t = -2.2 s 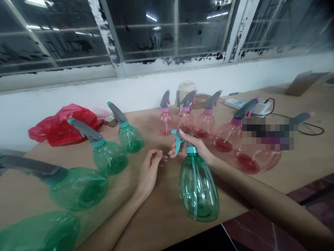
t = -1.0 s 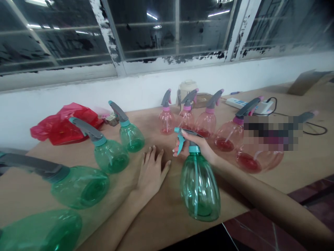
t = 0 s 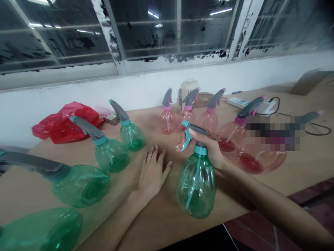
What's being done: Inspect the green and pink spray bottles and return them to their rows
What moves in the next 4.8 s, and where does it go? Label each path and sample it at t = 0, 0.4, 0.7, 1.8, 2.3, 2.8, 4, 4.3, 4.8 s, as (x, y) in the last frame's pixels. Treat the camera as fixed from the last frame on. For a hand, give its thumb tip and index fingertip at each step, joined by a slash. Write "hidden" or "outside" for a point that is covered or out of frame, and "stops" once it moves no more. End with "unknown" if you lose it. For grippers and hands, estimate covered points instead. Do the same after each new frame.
green spray bottle: (197, 177) (194, 162) (194, 162) (155, 131) (148, 125) (148, 122) stops
pink spray bottle: (167, 117) (167, 117) (167, 117) (167, 117) (167, 117) (164, 120) (160, 153) (146, 183) (153, 187)
left hand: (169, 162)/(165, 152) (169, 162)/(165, 152) (169, 163)/(165, 153) (180, 175)/(182, 172) (178, 174)/(181, 170) (177, 174)/(179, 166) (156, 150)/(151, 141) (160, 153)/(155, 133) (148, 148)/(154, 136)
right hand: (189, 131)/(184, 140) (181, 148)/(177, 138) (186, 156)/(182, 129) (152, 131)/(158, 123) (145, 124)/(149, 118) (165, 117)/(169, 113) (160, 151)/(167, 138) (147, 194)/(147, 157) (177, 149)/(176, 146)

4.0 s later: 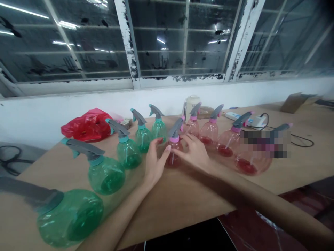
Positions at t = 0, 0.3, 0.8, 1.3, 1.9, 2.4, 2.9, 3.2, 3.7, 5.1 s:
pink spray bottle: (173, 149) (166, 166) (171, 170) (172, 179) (173, 181) (174, 183) (176, 183) (173, 185) stops
left hand: (169, 146)/(164, 140) (175, 147)/(170, 132) (165, 143)/(168, 135) (164, 141)/(171, 143) (164, 143)/(171, 147) (164, 145)/(174, 149) (172, 146)/(177, 153) (165, 146)/(175, 151) (166, 147)/(175, 153) (162, 143)/(174, 149)
right hand: (172, 148)/(176, 139) (164, 178)/(163, 151) (185, 149)/(184, 147) (183, 153)/(181, 146) (182, 155)/(182, 146) stops

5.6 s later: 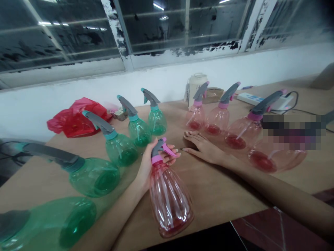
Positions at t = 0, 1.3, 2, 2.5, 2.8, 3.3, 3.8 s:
pink spray bottle: (169, 195) (162, 159) (177, 119) (176, 115) (176, 112) stops
left hand: (158, 140)/(171, 146) (162, 152)/(152, 132) (161, 146)/(160, 142) (166, 149)/(165, 146) (166, 148)/(166, 147) (176, 151)/(175, 146) (219, 125)/(203, 120)
right hand: (185, 151)/(184, 137) (158, 183)/(167, 152) (171, 131)/(185, 118) (171, 125)/(186, 116) (172, 126)/(187, 114) (227, 145)/(224, 147) (266, 157)/(298, 135)

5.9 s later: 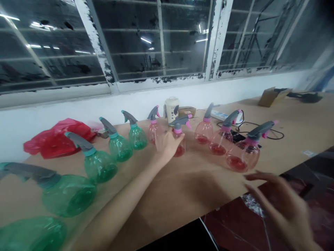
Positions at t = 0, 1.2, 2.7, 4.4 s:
pink spray bottle: (178, 141) (154, 189) (153, 207) hidden
left hand: (183, 134)/(175, 131) (149, 154)/(157, 149) (148, 150)/(158, 162) unknown
right hand: (232, 187)/(235, 174) (173, 145)/(171, 150) (175, 144)/(177, 150) (174, 147)/(176, 152)

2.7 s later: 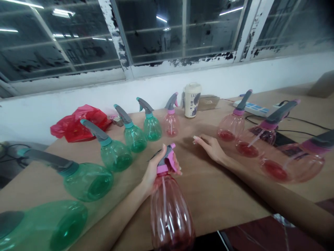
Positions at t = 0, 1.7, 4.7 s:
pink spray bottle: (170, 208) hidden (190, 120)
right hand: (195, 138)/(195, 145) (194, 142)/(194, 147) (197, 128)/(203, 117)

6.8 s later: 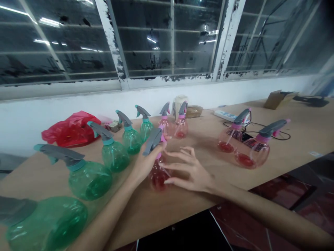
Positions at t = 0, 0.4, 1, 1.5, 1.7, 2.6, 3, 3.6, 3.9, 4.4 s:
pink spray bottle: (159, 169) (165, 183) (166, 194) (166, 191) (165, 192) (165, 193) (165, 193) (165, 195) (163, 196) (165, 193)
left hand: (164, 143)/(166, 138) (163, 142)/(169, 141) (165, 149)/(175, 153) (159, 144)/(171, 152) (161, 144)/(169, 154) (161, 147)/(169, 154) (161, 147)/(173, 154) (162, 148)/(172, 155) (163, 147)/(173, 157) (163, 148)/(174, 154)
right hand: (168, 181)/(163, 168) (177, 143)/(178, 145) (174, 155)/(172, 149) (173, 155)/(172, 149) (172, 156)/(172, 149) (179, 145)/(178, 147) (178, 149)/(174, 148) (175, 163)/(170, 147) (175, 163)/(171, 149) (176, 157)/(172, 143)

